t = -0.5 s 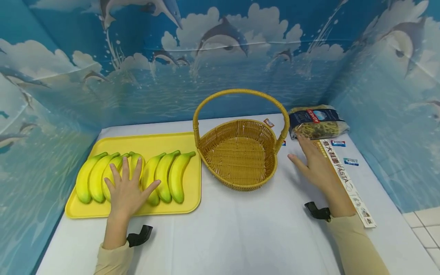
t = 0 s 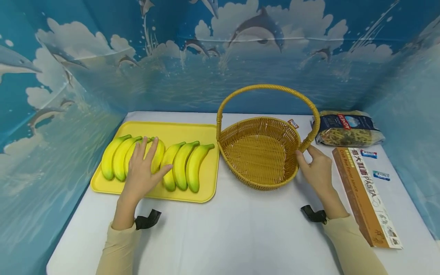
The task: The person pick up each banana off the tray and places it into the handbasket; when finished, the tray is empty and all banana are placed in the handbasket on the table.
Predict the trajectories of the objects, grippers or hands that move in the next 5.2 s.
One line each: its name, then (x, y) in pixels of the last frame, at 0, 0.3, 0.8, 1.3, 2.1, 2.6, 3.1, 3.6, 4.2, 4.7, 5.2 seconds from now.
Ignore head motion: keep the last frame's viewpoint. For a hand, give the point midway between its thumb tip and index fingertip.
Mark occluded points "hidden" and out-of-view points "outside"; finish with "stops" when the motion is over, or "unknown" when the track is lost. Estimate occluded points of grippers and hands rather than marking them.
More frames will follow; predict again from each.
yellow banana: (109, 155) (109, 155) (109, 155) (111, 149) (110, 149) (153, 137) (243, 131) (259, 130) (254, 133) (252, 134) (248, 138)
left hand: (170, 152) (124, 141) (103, 146) (111, 153) (108, 155) (152, 145) (237, 136) (258, 131) (256, 132) (255, 133) (261, 134)

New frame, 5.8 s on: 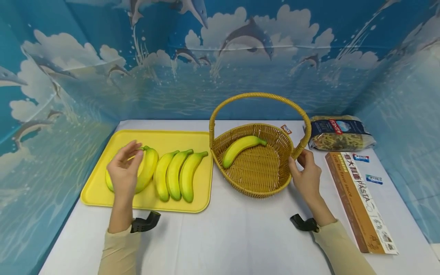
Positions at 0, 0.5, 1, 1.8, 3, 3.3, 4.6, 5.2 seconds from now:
yellow banana: (109, 180) (109, 180) (113, 165) (108, 154) (249, 139) (253, 142) (250, 150) (250, 150)
left hand: (149, 146) (102, 153) (114, 163) (108, 159) (250, 144) (256, 144) (252, 151) (254, 150)

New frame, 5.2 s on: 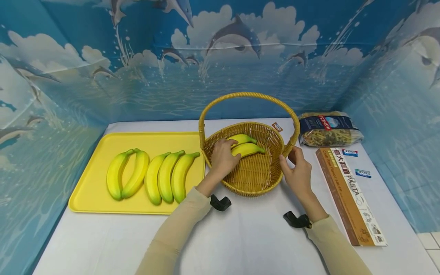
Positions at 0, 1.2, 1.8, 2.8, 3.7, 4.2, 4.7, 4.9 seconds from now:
yellow banana: (113, 173) (113, 173) (115, 169) (129, 144) (251, 144) (250, 153) (250, 157) (250, 157)
left hand: (246, 149) (109, 155) (120, 167) (136, 147) (257, 145) (258, 153) (258, 157) (258, 158)

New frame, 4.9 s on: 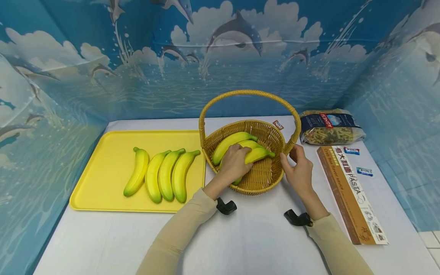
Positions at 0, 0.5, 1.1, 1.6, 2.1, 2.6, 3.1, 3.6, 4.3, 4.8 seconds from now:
yellow banana: (140, 173) (140, 173) (140, 173) (140, 173) (139, 167) (139, 158) (186, 154) (255, 161) (265, 164) (265, 167)
left hand: (259, 156) (256, 162) (141, 155) (137, 164) (144, 171) (145, 163) (189, 162) (252, 168) (265, 168) (266, 171)

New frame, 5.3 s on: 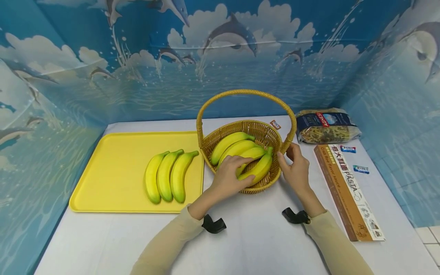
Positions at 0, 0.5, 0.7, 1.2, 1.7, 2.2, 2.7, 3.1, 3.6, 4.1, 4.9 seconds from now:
yellow banana: (151, 176) (151, 176) (151, 176) (151, 176) (152, 172) (148, 170) (162, 152) (214, 146) (230, 130) (229, 132) (232, 134)
left hand: (259, 168) (187, 155) (156, 154) (149, 157) (158, 165) (154, 164) (170, 150) (222, 144) (237, 129) (235, 132) (237, 133)

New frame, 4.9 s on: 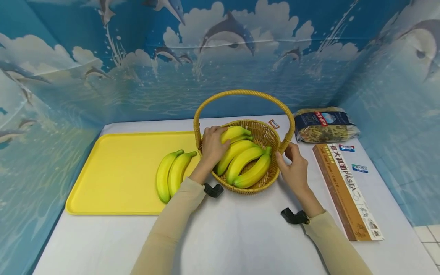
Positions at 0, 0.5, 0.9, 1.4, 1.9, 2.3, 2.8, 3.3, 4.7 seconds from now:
yellow banana: (230, 134) (230, 136) (226, 146) stops
yellow banana: (162, 174) (162, 174) (162, 174) (162, 174) (162, 174) (163, 172) (161, 170) (147, 159) (239, 142)
left hand: (236, 133) (237, 133) (228, 144) (152, 152) (161, 160) (170, 166) (168, 165) (156, 153) (244, 141)

